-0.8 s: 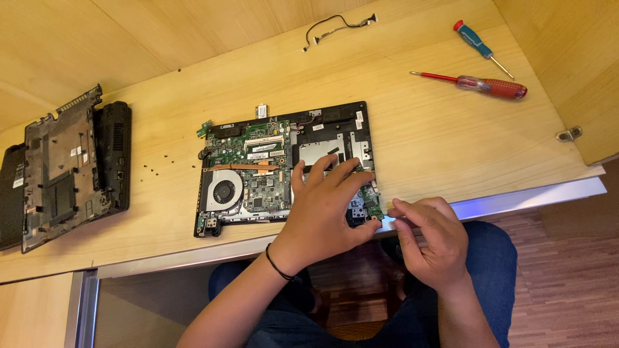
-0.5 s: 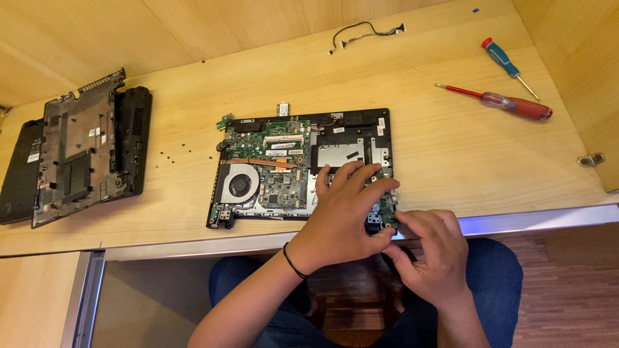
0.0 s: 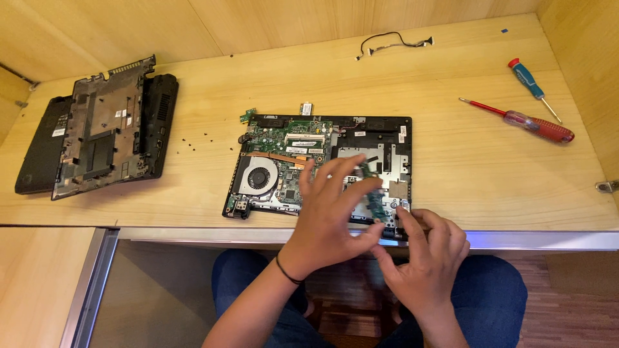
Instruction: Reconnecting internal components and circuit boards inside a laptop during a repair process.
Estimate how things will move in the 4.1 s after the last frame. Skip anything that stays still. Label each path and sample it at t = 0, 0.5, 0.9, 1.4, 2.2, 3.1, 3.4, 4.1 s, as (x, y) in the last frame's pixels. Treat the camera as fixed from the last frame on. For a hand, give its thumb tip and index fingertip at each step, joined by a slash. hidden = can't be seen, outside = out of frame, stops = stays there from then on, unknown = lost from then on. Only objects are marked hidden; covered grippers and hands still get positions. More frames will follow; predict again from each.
open laptop chassis with exposed motherboard: (322, 173) (341, 182) (357, 182) (361, 183) (361, 184) (360, 183) (354, 182) (354, 182)
long narrow green circuit board: (373, 199) (246, 216) (226, 199) (219, 204) (231, 210) (237, 211) (245, 210) (256, 211)
left hand: (382, 224)/(379, 185) (257, 236)/(239, 205) (243, 221)/(219, 191) (230, 229)/(211, 194) (240, 235)/(222, 200) (248, 237)/(232, 200) (255, 235)/(237, 195) (265, 234)/(249, 193)
right hand: (373, 242)/(400, 210) (407, 232)/(421, 218) (434, 227)/(444, 212) (437, 223)/(449, 207) (437, 223)/(449, 210) (436, 226)/(450, 211) (430, 228)/(450, 211) (430, 228)/(447, 212)

